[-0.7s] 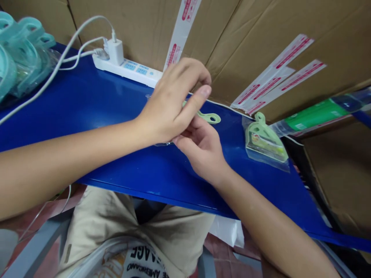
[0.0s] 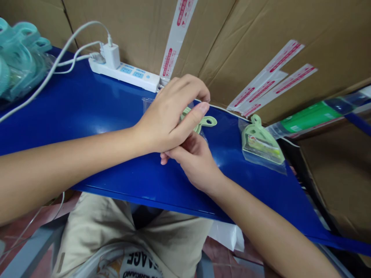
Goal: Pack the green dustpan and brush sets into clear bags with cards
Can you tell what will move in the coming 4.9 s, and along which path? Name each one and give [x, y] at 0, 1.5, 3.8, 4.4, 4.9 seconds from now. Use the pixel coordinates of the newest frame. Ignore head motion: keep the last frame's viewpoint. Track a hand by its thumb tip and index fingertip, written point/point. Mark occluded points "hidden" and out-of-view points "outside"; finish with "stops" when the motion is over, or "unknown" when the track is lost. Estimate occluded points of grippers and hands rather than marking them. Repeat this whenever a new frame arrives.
left hand: [207, 103]/[209, 114] [200, 128]/[207, 130] unknown
right hand: [160, 150]/[167, 143] [152, 168]/[159, 162] unknown

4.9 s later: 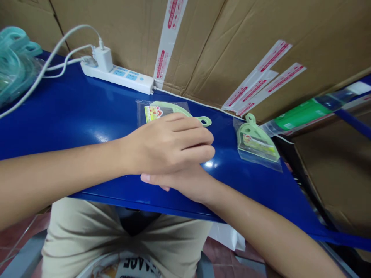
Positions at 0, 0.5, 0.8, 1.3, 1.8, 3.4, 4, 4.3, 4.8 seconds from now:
green dustpan: [173, 113] [173, 113] [173, 113] [173, 113] [173, 124] [194, 104] [193, 102] [188, 101] [178, 96]
small green brush with grey bristles: hidden [173, 136] [173, 136] [173, 136] [176, 124] [199, 105] [198, 103] [194, 103] [184, 97]
clear plastic bag: [164, 114] [164, 114] [164, 114] [164, 114] [169, 126] [188, 106] [189, 104] [189, 101] [175, 96]
yellow-green printed label card: [153, 115] [153, 115] [153, 115] [153, 115] [156, 130] [144, 129] stops
left hand: [202, 153]/[202, 159] [175, 93]/[187, 105] [176, 89]/[192, 111] [162, 99]/[164, 106] [156, 119]/[151, 125] [156, 80]/[148, 86] [169, 93]/[160, 98] [163, 92]/[163, 101] [160, 87]/[163, 93]
right hand: [140, 158]/[149, 149] [186, 122]/[199, 133] [183, 126]/[185, 133] [196, 115]/[197, 117] [196, 122]/[201, 122] [233, 102]/[239, 99] [238, 93]/[240, 99] [238, 91]/[237, 99] [201, 106]/[208, 116]

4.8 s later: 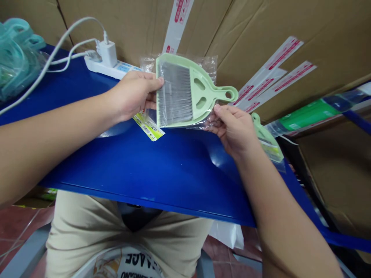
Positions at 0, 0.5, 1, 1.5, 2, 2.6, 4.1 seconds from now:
green dustpan: [185, 92] [170, 76] [184, 94] [285, 64] [264, 107] [259, 92] [158, 58]
small green brush with grey bristles: [192, 93] [177, 78] [192, 99] hidden hidden hidden [205, 123]
clear plastic bag: [182, 92] [186, 99] [189, 105] stops
left hand: [166, 83]/[169, 89] [151, 70]/[153, 70] [166, 81]/[168, 88] [184, 91]/[187, 102] [202, 133]/[193, 134] [216, 132]/[202, 132] [169, 94]/[176, 110]

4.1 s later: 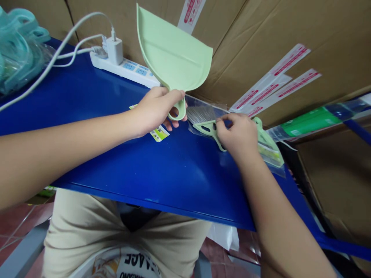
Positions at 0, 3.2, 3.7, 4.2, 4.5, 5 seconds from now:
green dustpan: [173, 58] [176, 113] [175, 112] [176, 111] [177, 112] [180, 114]
left hand: [177, 95]/[184, 111] [160, 109]/[154, 111] [162, 106]/[155, 109] [161, 105]/[158, 109] [164, 107]/[160, 112] [168, 109]/[163, 113]

